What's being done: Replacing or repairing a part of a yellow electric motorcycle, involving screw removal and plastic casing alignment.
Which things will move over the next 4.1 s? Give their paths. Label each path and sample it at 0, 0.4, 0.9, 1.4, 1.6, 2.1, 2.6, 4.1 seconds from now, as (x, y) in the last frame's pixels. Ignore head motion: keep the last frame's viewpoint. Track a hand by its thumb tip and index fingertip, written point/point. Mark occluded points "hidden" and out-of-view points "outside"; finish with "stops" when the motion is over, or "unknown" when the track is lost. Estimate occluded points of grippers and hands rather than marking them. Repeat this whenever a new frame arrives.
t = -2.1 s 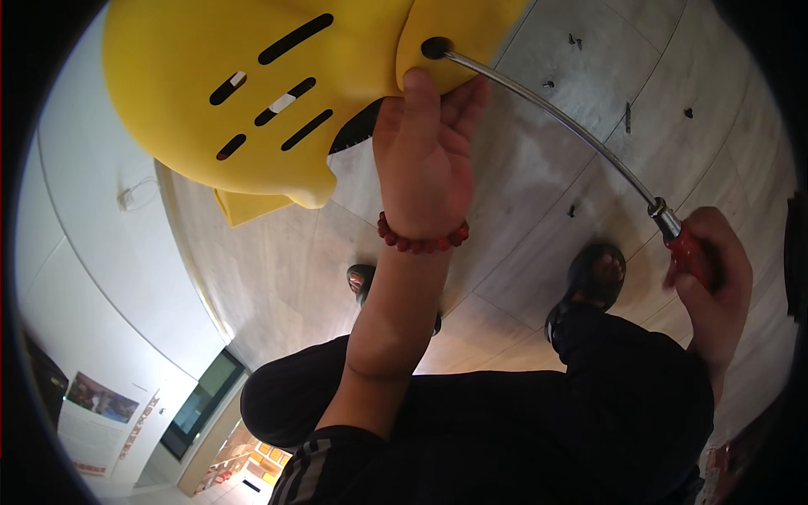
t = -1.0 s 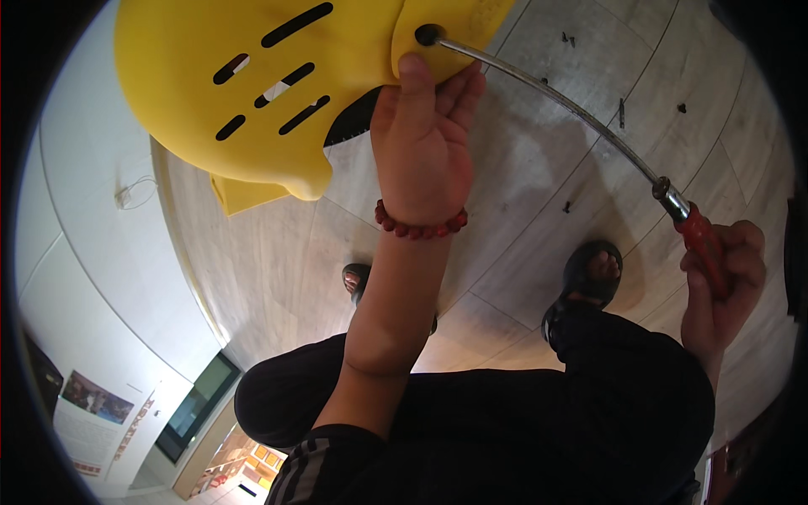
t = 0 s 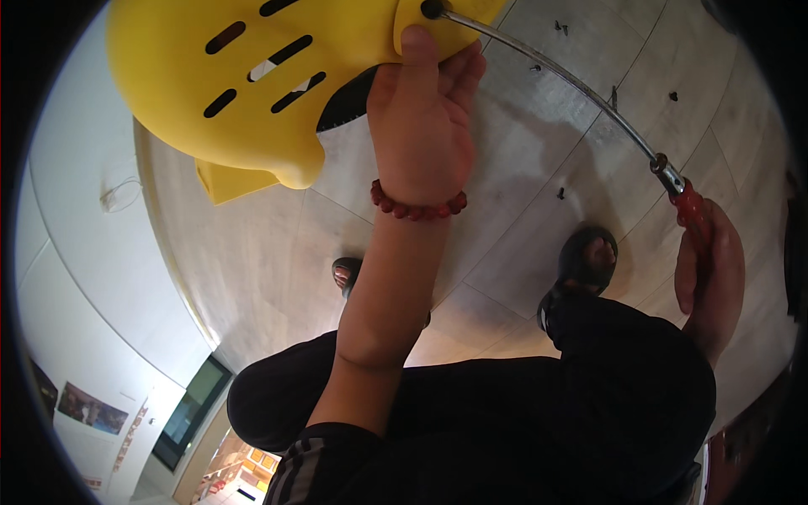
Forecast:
red-handled screwdriver: (619, 119) (602, 119) (568, 104) (574, 110) (574, 110) (574, 110) (574, 110) hidden
long yellow plastic side cover: (448, 15) (429, 29) outside outside outside outside outside outside
left hand: (401, 29)/(428, 18) (389, 33)/(421, 19) (372, 49)/(416, 29) (381, 41)/(423, 20) (386, 41)/(425, 23) (400, 37)/(435, 25) (409, 43)/(435, 27) (333, 56)/(366, 29)
right hand: (726, 233)/(685, 208) (647, 159)/(644, 139) (590, 131)/(600, 105) unknown

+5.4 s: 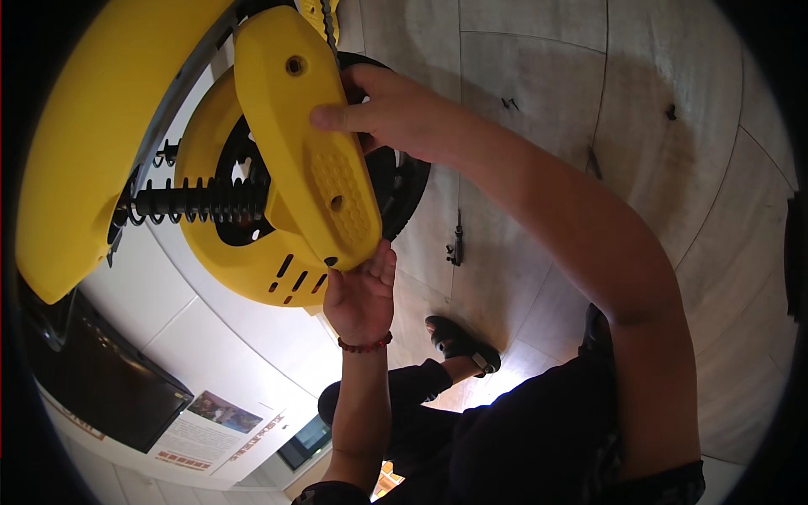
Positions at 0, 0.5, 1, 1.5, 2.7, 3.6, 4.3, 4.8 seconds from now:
black ratchet screwdriver: (458, 240) (458, 240) (458, 240) (458, 240) (463, 231) (407, 282) (396, 279) (394, 275)
long yellow plastic side cover: (307, 139) (312, 133) (318, 132) (316, 142) (344, 210) stops
left hand: (326, 269)/(354, 235) (329, 271)/(364, 243) (331, 272)/(361, 246) (342, 286)/(371, 262) (470, 236)/(463, 226) (378, 269)/(399, 249) (367, 269)/(388, 250) (365, 266)/(382, 245)
right hand: (313, 118)/(325, 97) (311, 116)/(319, 97) (314, 113)/(320, 100) (332, 105)/(327, 101) (539, 204)/(540, 197) (469, 308)/(469, 291) (459, 306)/(452, 293) (434, 301)/(438, 311)

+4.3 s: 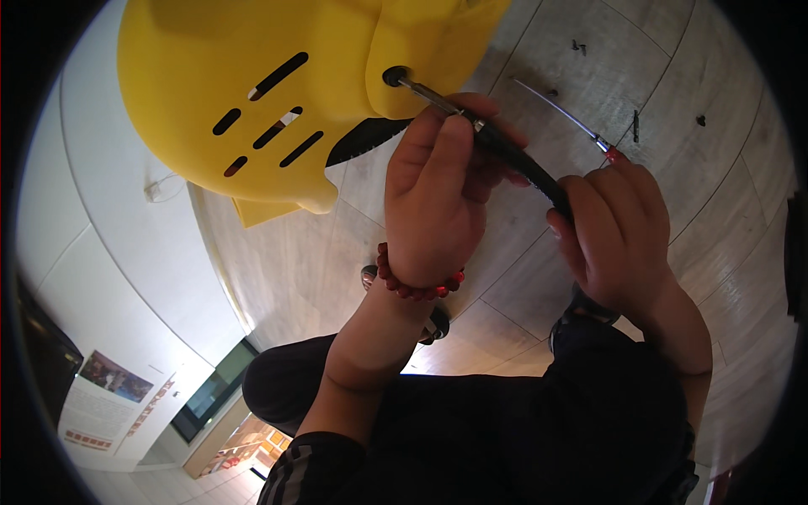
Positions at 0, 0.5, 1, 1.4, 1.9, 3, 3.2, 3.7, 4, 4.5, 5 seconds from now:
black ratchet screwdriver: (502, 143) (515, 133) (520, 148) (529, 146) (534, 147) (516, 140) (514, 140) (506, 138) (544, 142) (693, 120) (725, 138)
left hand: (431, 124)/(483, 103) (439, 114)/(490, 88) (453, 114)/(504, 96) (459, 112)/(507, 85) (493, 123)/(508, 102) (467, 110)/(487, 87) (441, 108)/(489, 79) (423, 104)/(493, 79) (444, 183)/(467, 177) (431, 173)/(419, 173) (497, 152)/(501, 148)
right hand: (552, 214)/(568, 188) (587, 181)/(554, 207) (564, 204)/(550, 191) (554, 205)/(564, 166) (563, 193)/(559, 134) (572, 171)/(546, 136) (577, 158)/(526, 170) (560, 181)/(524, 194) (628, 178)/(587, 196) (712, 168)/(686, 149) (728, 168)/(716, 152)

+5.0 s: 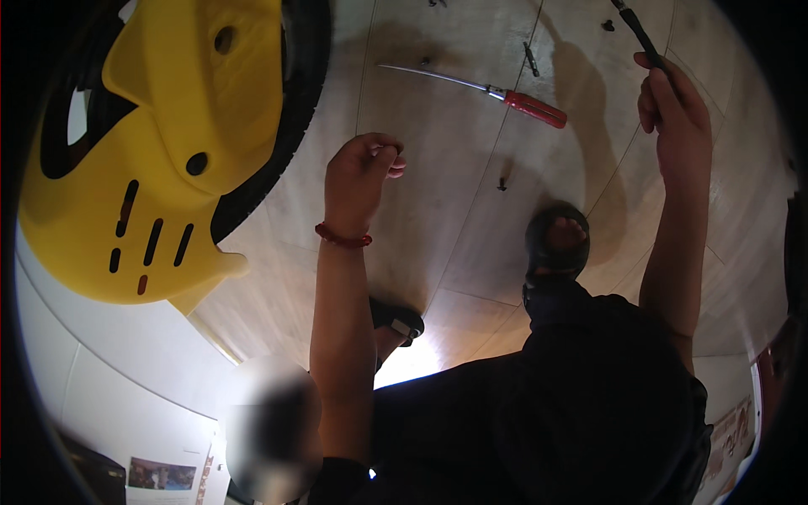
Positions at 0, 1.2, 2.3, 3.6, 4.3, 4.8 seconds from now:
black ratchet screwdriver: (641, 38) (600, 50) (554, 50) (553, 94) (526, 85) (415, 70)
small black screw: (502, 184) (502, 184) (502, 184) (399, 30) (383, 21) (256, 38)
left hand: (388, 150)/(392, 143) (314, 143)/(319, 143) (498, 181)/(477, 169) (345, 36)/(398, 14) (331, 32)/(380, 13) (241, 66)/(259, 29)
right hand: (652, 71)/(632, 58) (611, 78)/(596, 65) (580, 86)/(565, 71) (595, 137)/(583, 112) (564, 129)/(558, 105) (474, 113)/(464, 83)

